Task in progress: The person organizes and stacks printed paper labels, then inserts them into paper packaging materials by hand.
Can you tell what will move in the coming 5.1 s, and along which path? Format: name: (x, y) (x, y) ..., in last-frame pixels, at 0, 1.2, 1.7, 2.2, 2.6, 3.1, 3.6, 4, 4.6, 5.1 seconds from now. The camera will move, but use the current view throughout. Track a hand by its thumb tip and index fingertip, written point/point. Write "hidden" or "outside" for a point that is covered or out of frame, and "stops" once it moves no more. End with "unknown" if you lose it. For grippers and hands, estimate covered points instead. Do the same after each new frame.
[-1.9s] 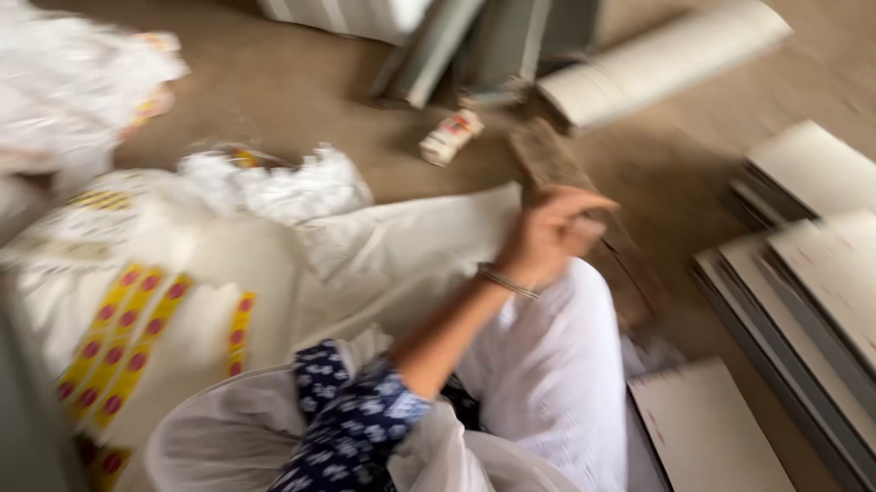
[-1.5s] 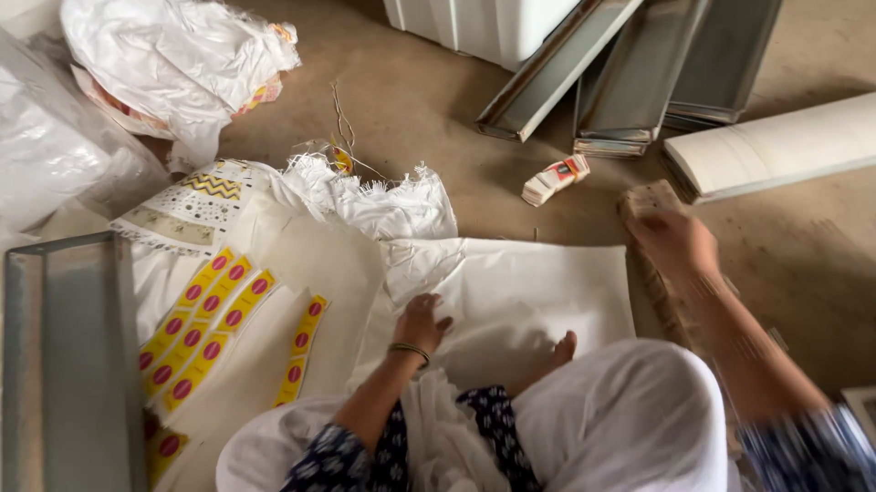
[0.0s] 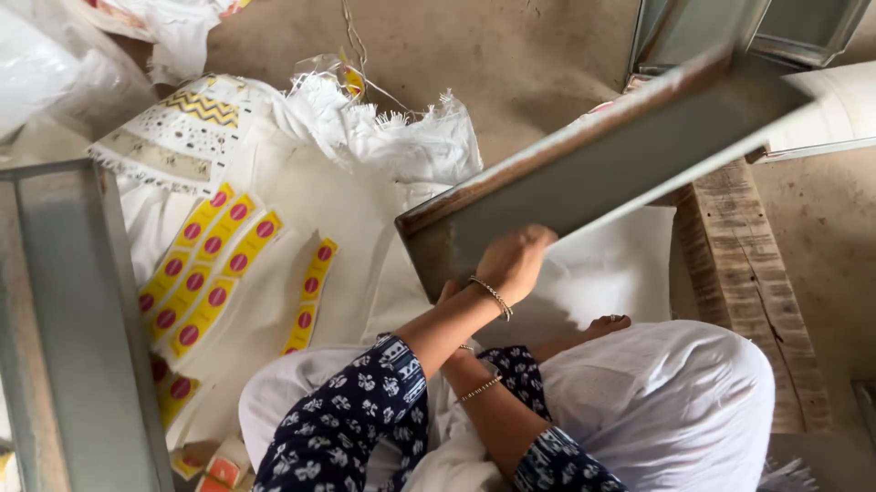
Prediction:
long grey metal tray: (595, 171) (441, 242) stops
stack of yellow paper labels: (213, 227) (213, 227) (213, 227) (251, 242) (226, 243) (220, 239) (224, 236) (218, 233) (199, 250) (193, 253)
left hand: (539, 261)/(538, 245) (226, 338)/(207, 314) (216, 234)/(179, 226) (239, 207)/(228, 200) (222, 223)/(217, 217) (222, 220)/(211, 222) (208, 210)/(210, 206) (189, 232)/(177, 224) (206, 308)/(175, 299) (201, 304)/(167, 296)
right hand: (431, 298)/(446, 285) (340, 295)/(343, 285) (270, 212)/(292, 218) (279, 247)/(281, 215) (279, 247)/(289, 224) (209, 261)/(224, 195) (206, 236)/(228, 202) (213, 238)/(221, 224) (195, 263)/(194, 245) (186, 266)/(182, 244)

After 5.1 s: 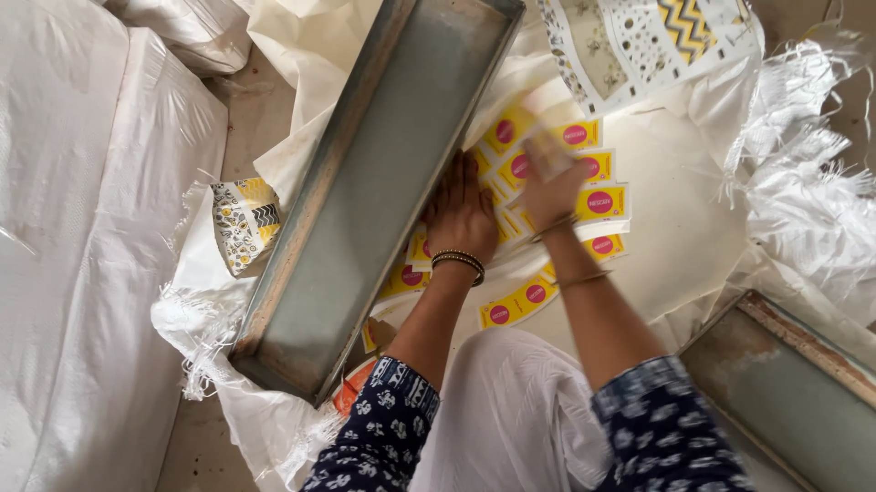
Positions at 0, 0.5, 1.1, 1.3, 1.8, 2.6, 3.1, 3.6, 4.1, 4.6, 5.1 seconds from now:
stack of yellow paper labels: (527, 139) (545, 128) (439, 173) (601, 135) outside outside outside outside outside outside outside
left hand: (485, 191)/(466, 155) (484, 188)/(463, 149) (488, 204)/(479, 174) (488, 190)/(469, 150) (640, 450)/(649, 420) outside outside outside outside outside outside
right hand: (514, 150)/(529, 124) (535, 137)/(560, 120) (486, 159)/(472, 126) (553, 163)/(576, 134) outside/(720, 472) outside unknown

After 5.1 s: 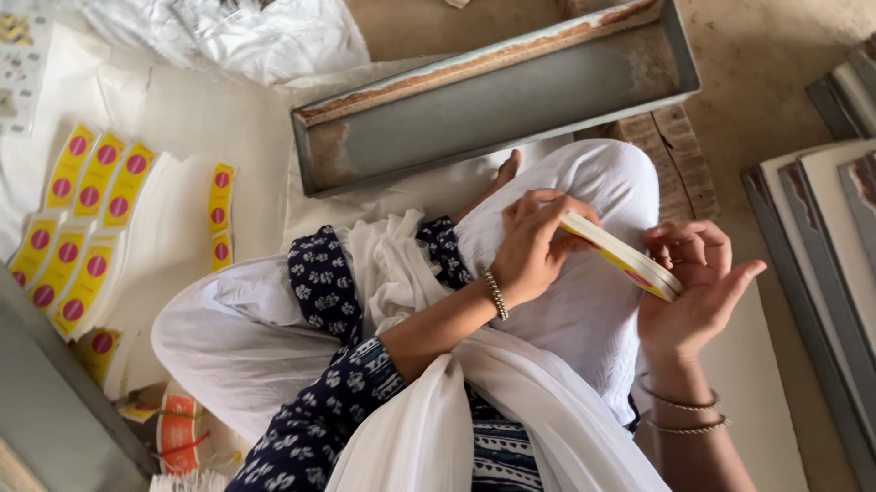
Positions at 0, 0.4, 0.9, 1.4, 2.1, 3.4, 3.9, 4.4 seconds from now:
stack of yellow paper labels: (619, 256) (521, 184) (321, 159) (292, 147) (314, 155) stops
stack of yellow paper labels: (57, 271) (57, 271) (57, 271) (57, 271) (57, 271) (69, 270) (73, 252) (230, 280)
left hand: (581, 236)/(588, 219) (474, 175)/(465, 133) (277, 193)/(268, 183) (274, 186)/(255, 152) (128, 285)/(65, 278) (131, 273)/(53, 264) (142, 240)/(75, 237) (180, 289)/(200, 286)
right hand: (763, 269)/(683, 237) (509, 207)/(522, 191) (306, 167)/(319, 164) (276, 162)/(277, 136) (254, 171)/(247, 155) (76, 236)/(98, 243) (120, 240)/(99, 246) (238, 253)/(223, 243)

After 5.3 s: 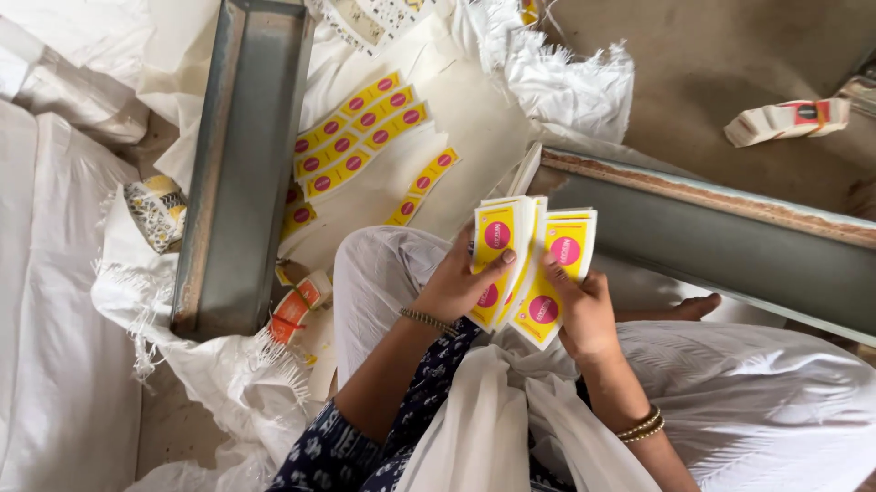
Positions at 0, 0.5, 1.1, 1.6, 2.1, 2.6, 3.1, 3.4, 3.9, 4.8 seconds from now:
stack of yellow paper labels: (531, 267) (570, 248) (497, 251) (294, 298) (298, 296) (332, 296) (320, 289) (304, 289) (288, 283) (314, 273)
left hand: (511, 255)/(503, 234) (540, 274)/(531, 259) (500, 258)/(486, 237) (259, 315)/(278, 283) (299, 322)/(302, 285) (352, 275)/(357, 260) (348, 276)/(356, 267) (333, 279)/(341, 268) (310, 303)/(320, 270) (367, 278)/(367, 265)
right hand: (545, 263)/(537, 266) (567, 250)/(569, 259) (517, 262)/(514, 244) (372, 295)/(362, 272) (381, 298)/(367, 274) (423, 261)/(424, 244) (450, 236)/(412, 239) (384, 296)/(372, 268) (381, 282)/(382, 263) (393, 288)/(387, 263)

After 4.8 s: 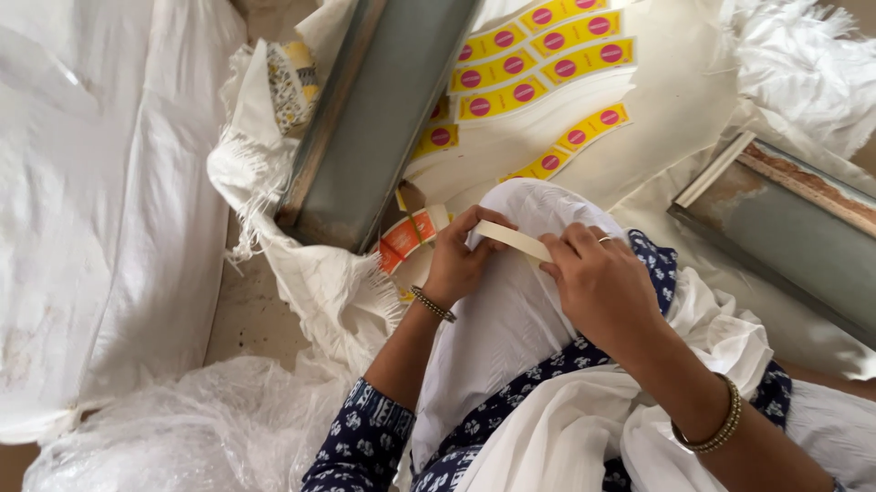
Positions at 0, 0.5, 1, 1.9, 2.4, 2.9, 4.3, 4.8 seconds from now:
stack of yellow paper labels: (517, 242) (746, 198) (710, 159) (726, 173) stops
stack of yellow paper labels: (576, 34) (576, 34) (576, 34) (576, 34) (576, 34) (573, 13) (569, 25) (563, 20)
left hand: (498, 239)/(506, 227) (688, 122)/(689, 90) (685, 170)/(705, 134) (642, 74)/(628, 7) (582, 55)/(577, 6) (577, 43)/outside (505, 52)/(494, 20) (503, 56)/(491, 25)
right hand: (542, 266)/(544, 236) (744, 202)/(762, 202) (693, 166)/(711, 174) (742, 133)/(786, 109) (736, 129)/(754, 106) (635, 73)/(639, 34) (578, 36)/(593, 29) (570, 34)/(589, 34)

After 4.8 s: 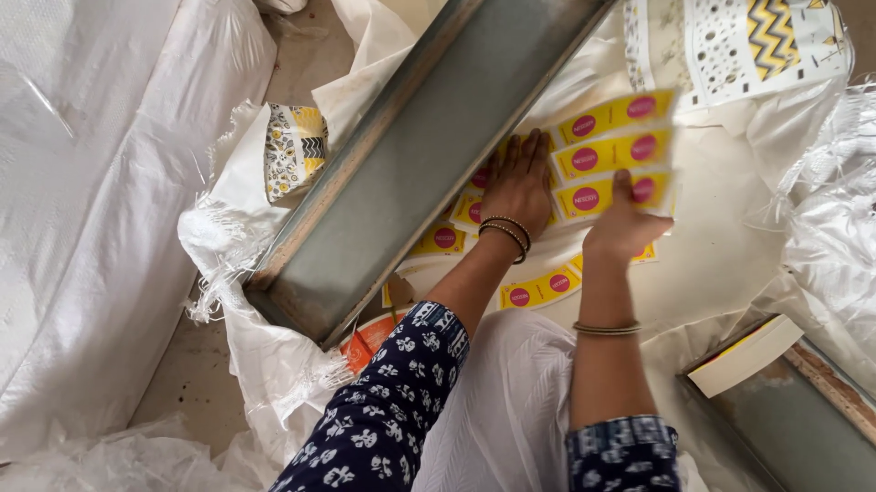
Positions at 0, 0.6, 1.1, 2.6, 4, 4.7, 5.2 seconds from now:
stack of yellow paper labels: (615, 154) (617, 172) (616, 167) (706, 480) (484, 460) stops
left hand: (543, 171)/(540, 136) (539, 167)/(539, 131) (543, 170)/(541, 135) (691, 459)/(659, 453) (404, 455)/(412, 404) (461, 444)/(464, 429) (424, 488)/(449, 403)
right hand: (619, 171)/(639, 175) (622, 174)/(636, 171) (585, 178)/(602, 174) (717, 473)/(702, 475) outside/(514, 447) outside/(518, 464) (507, 484)/(530, 459)

